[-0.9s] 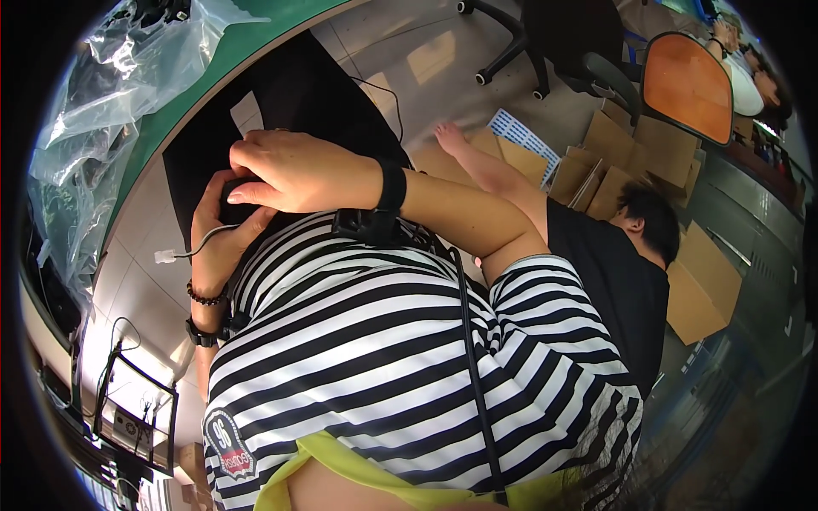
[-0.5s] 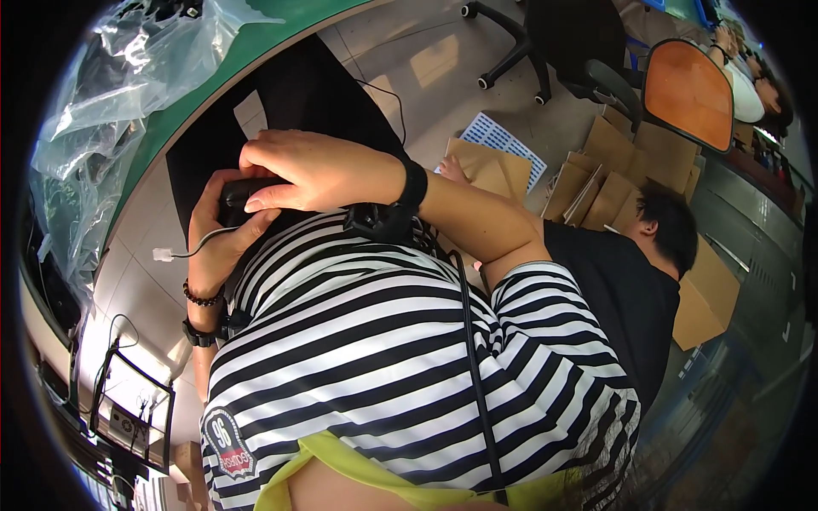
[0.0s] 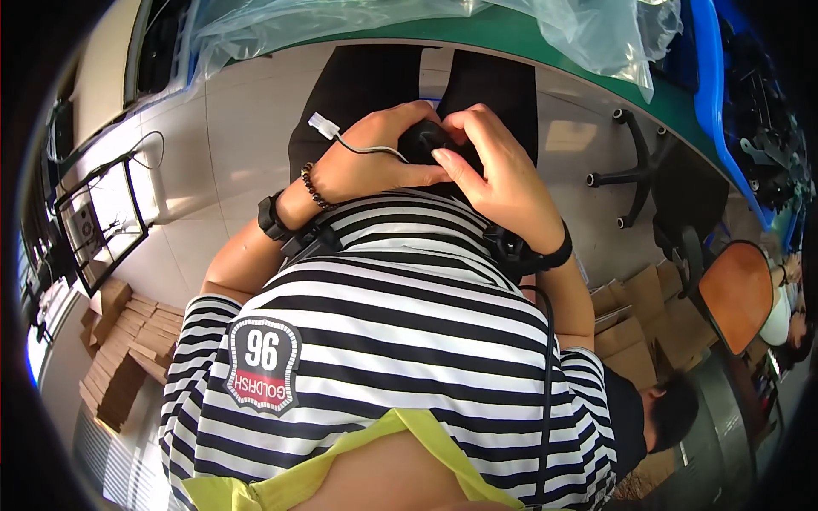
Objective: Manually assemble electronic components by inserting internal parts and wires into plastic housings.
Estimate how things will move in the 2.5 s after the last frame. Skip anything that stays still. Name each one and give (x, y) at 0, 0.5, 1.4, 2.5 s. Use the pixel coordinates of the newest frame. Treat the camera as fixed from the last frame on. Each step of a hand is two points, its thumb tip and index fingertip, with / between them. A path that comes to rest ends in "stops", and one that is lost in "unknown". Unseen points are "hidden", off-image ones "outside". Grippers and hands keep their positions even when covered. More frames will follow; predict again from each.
black plastic housing with wire and white connector: (427, 143) (425, 143) (441, 158) (397, 140)
left hand: (443, 172)/(441, 128) (440, 176)/(441, 131) (450, 191)/(453, 142) (409, 169)/(411, 124)
right hand: (435, 151)/(451, 131) (434, 148)/(448, 127) (457, 181)/(469, 157) (407, 160)/(423, 137)

